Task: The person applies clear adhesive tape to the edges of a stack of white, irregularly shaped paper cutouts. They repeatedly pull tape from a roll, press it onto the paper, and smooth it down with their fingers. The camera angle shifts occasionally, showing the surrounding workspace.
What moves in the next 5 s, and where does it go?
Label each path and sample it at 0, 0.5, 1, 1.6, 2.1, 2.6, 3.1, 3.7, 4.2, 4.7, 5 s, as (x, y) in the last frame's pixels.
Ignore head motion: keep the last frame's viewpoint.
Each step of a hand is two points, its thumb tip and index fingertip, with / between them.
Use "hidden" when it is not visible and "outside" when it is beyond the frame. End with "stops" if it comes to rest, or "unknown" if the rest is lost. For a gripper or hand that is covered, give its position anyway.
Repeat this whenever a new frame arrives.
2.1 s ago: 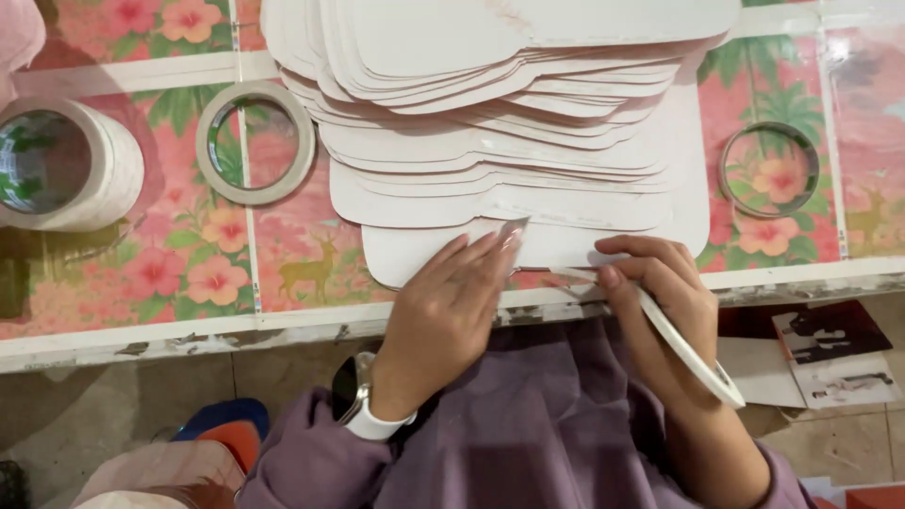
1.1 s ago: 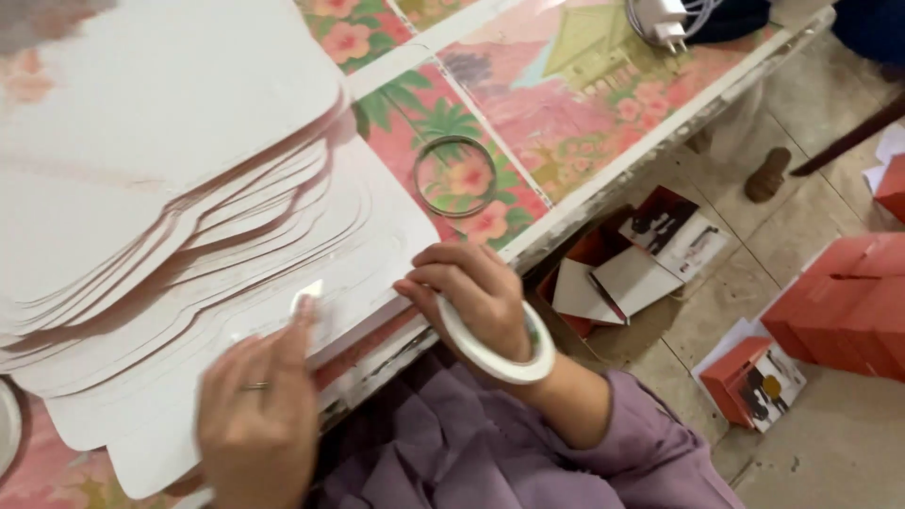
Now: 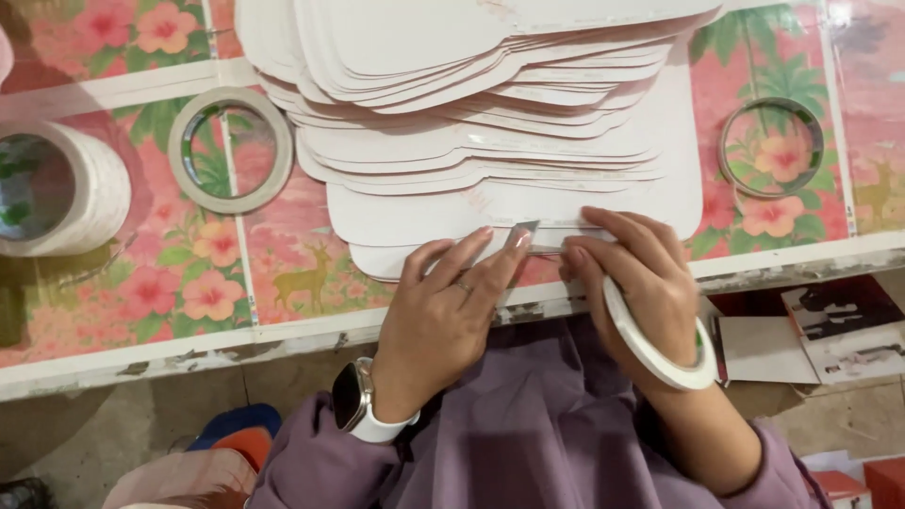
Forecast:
thin white tape roll: (659, 334) (725, 322) (725, 310) (654, 322) (722, 318) (727, 309) (676, 393) (687, 325) (747, 303) (711, 315) (689, 329)
small metal blade: (525, 232) (662, 216) (537, 170) (474, 239) (537, 206) (573, 210) (631, 230) (502, 228) (663, 208) (498, 171) (604, 217)
stack of white paper cutouts: (488, 127) (488, 127) (491, 119) (484, 125) (484, 125) (495, 93) (483, 114) (483, 114) (483, 114) (501, 119) (455, 114)
left hand: (490, 279)/(526, 240) (633, 263)/(659, 218) (506, 209)/(538, 161) (474, 280)/(473, 246) (527, 264)/(541, 224) (536, 222)/(582, 199) (614, 257)/(638, 220) (495, 273)/(506, 234) (618, 262)/(661, 212) (502, 225)/(503, 163) (611, 298)/(609, 208)
right hand: (576, 248)/(570, 243) (651, 241)/(660, 251) (653, 228)/(664, 196) (576, 241)/(564, 258) (659, 224)/(671, 236) (674, 212)/(676, 224) (594, 312)/(595, 307) (616, 240)/(606, 238) (641, 234)/(660, 248) (636, 228)/(629, 209) (627, 240)/(637, 250)

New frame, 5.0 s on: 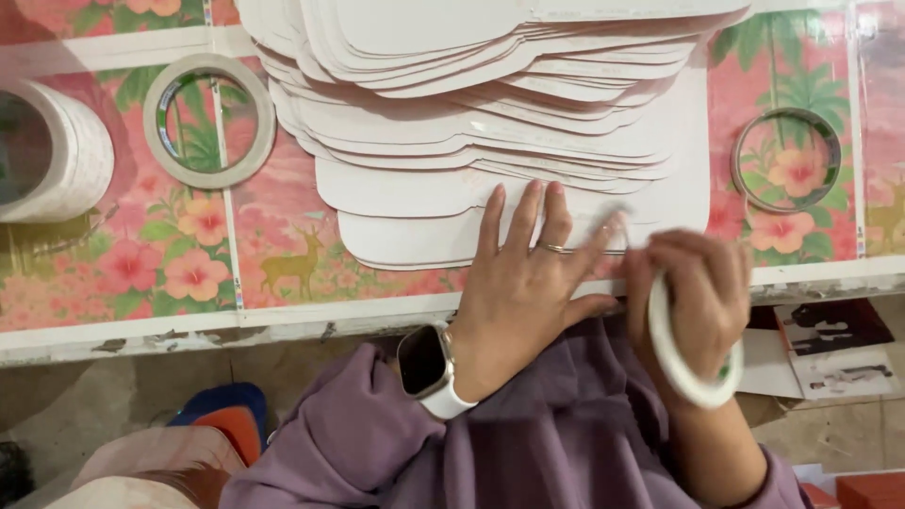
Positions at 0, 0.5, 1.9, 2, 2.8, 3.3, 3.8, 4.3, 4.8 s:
thin white tape roll: (694, 341) (714, 243) (709, 247) (708, 246) (727, 248) (731, 330) (653, 339) (726, 333) (728, 320)
small metal blade: (614, 219) (546, 133) (631, 123) (638, 127) (630, 127) (523, 188) (520, 225) (635, 225) (561, 155)
stack of white paper cutouts: (502, 116) (502, 116) (502, 116) (502, 116) (502, 116) (502, 116) (502, 116) (502, 116) (526, 109)
left hand: (613, 303)/(621, 210) (509, 178)/(552, 124) (546, 133)/(625, 127) (551, 134)/(631, 135) (557, 142)/(635, 132) (502, 257)/(518, 208) (487, 275)/(523, 234) (592, 286)/(638, 236) (523, 167)/(567, 149)
right hand: (637, 244)/(647, 255) (600, 173)/(611, 157) (618, 162)/(634, 147) (624, 165)/(636, 150) (633, 170)/(649, 143) (649, 243)/(647, 254) (573, 249)/(564, 243) (657, 236)/(672, 252) (660, 225)/(651, 222)

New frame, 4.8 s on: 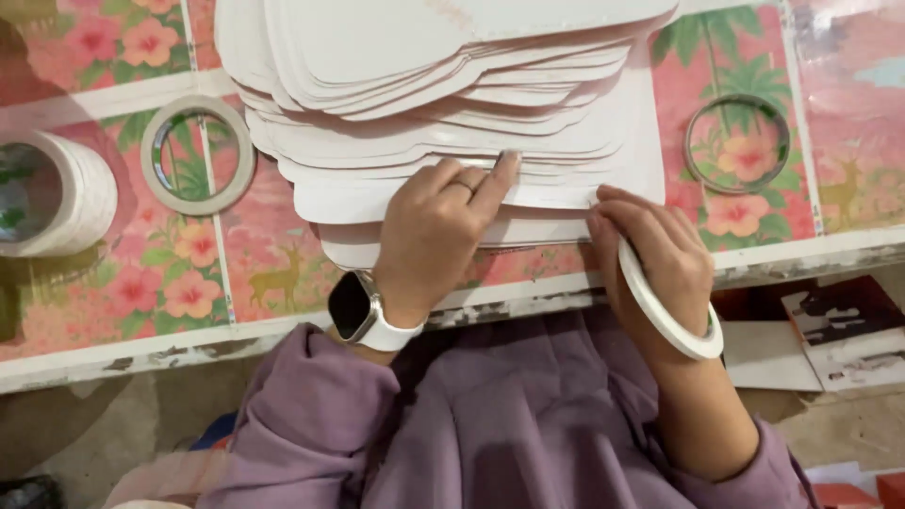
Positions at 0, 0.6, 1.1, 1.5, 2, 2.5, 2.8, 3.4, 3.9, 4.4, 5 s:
thin white tape roll: (670, 300) (621, 333) (660, 316) (665, 308) (676, 296) (627, 368) (589, 313) (674, 307) (688, 299) (653, 351) (637, 308)
small metal blade: (509, 160) (496, 214) (475, 225) (562, 216) (491, 170) (577, 226) (418, 215) (521, 227) (508, 196) (589, 212) (487, 222)
stack of white paper cutouts: (452, 120) (435, 117) (435, 117) (435, 117) (444, 118) (439, 124) (439, 124) (439, 124) (456, 120) (447, 122) (447, 122)
left hand: (477, 173)/(512, 154) (482, 269)/(492, 225) (447, 265)/(474, 228) (532, 271)/(564, 220) (466, 197)/(490, 158) (577, 293)/(581, 218) (426, 272)/(406, 228) (511, 278)/(516, 230) (471, 205)/(509, 193) (591, 294)/(591, 208) (454, 271)/(489, 226)
right hand: (602, 215)/(595, 214) (546, 252)/(548, 263) (599, 226)/(602, 231) (600, 221)/(618, 235) (604, 209)/(608, 209) (562, 283)/(570, 287) (518, 240)/(513, 257) (609, 219)/(625, 232) (651, 204)/(651, 214) (596, 261)/(604, 276) (556, 233)/(553, 226)

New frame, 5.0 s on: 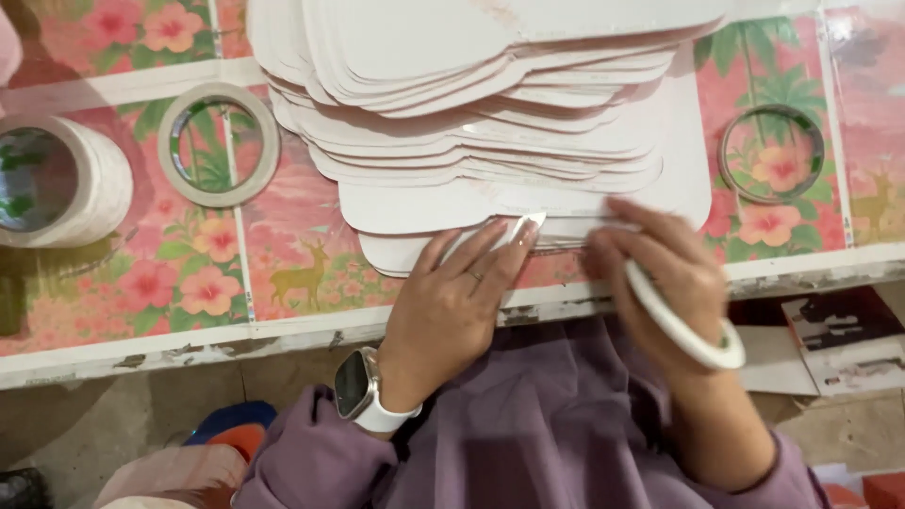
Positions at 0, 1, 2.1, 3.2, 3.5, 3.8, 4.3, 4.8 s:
thin white tape roll: (684, 317) (751, 304) (718, 391) (713, 365) (747, 370) (717, 355) (677, 373) (732, 363)
small metal blade: (530, 225) (563, 189) (618, 252) (610, 267) (615, 241) (572, 213) (525, 249) (524, 271)
stack of white paper cutouts: (492, 120) (505, 113) (497, 148) (497, 148) (513, 151) (507, 140) (497, 152) (497, 152)
left hand: (493, 274)/(534, 229) (539, 204)/(570, 182) (634, 330)/(623, 256) (570, 321)/(618, 276) (582, 257)/(624, 237) (541, 236)/(572, 208) (520, 294)/(530, 256) (513, 296)/(528, 275)
right hand: (600, 238)/(596, 230) (677, 213)/(668, 207) (659, 294)/(664, 285) (644, 271)/(650, 266) (694, 269)/(711, 261) (636, 274)/(638, 237) (606, 293)/(607, 302) (673, 269)/(678, 276)

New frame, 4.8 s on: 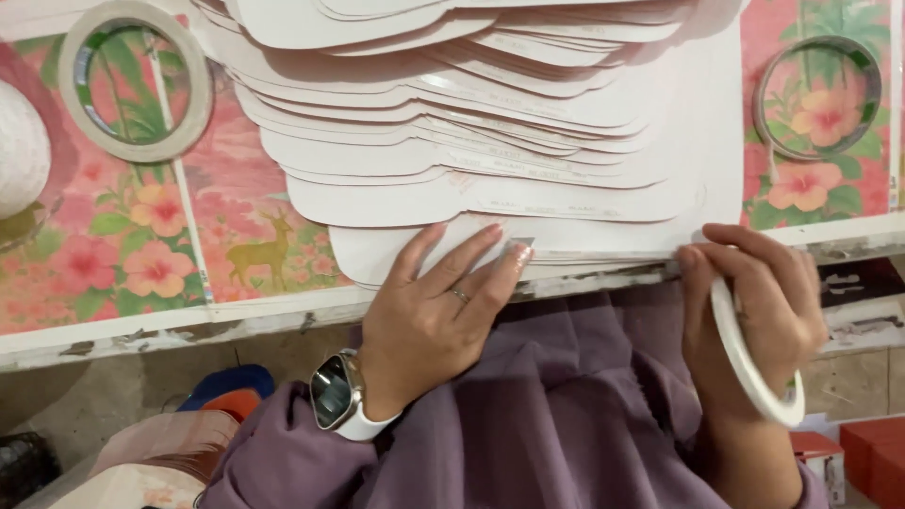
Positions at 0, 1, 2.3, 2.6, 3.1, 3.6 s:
thin white tape roll: (756, 353) (754, 343) (825, 360) (737, 345) (700, 428) (733, 354)
small metal blade: (519, 249) (583, 212) (728, 241) (545, 161) (625, 257) (518, 240)
left hand: (506, 278)/(524, 255) (579, 267)/(595, 216) (669, 284)/(730, 253) (530, 181)/(557, 153) (599, 326)/(628, 257) (484, 278)/(525, 242)
right hand: (694, 243)/(698, 251) (672, 243)/(696, 214) (709, 247)/(723, 256) (664, 237)/(668, 233) (611, 306)/(621, 313) (647, 239)/(660, 215)

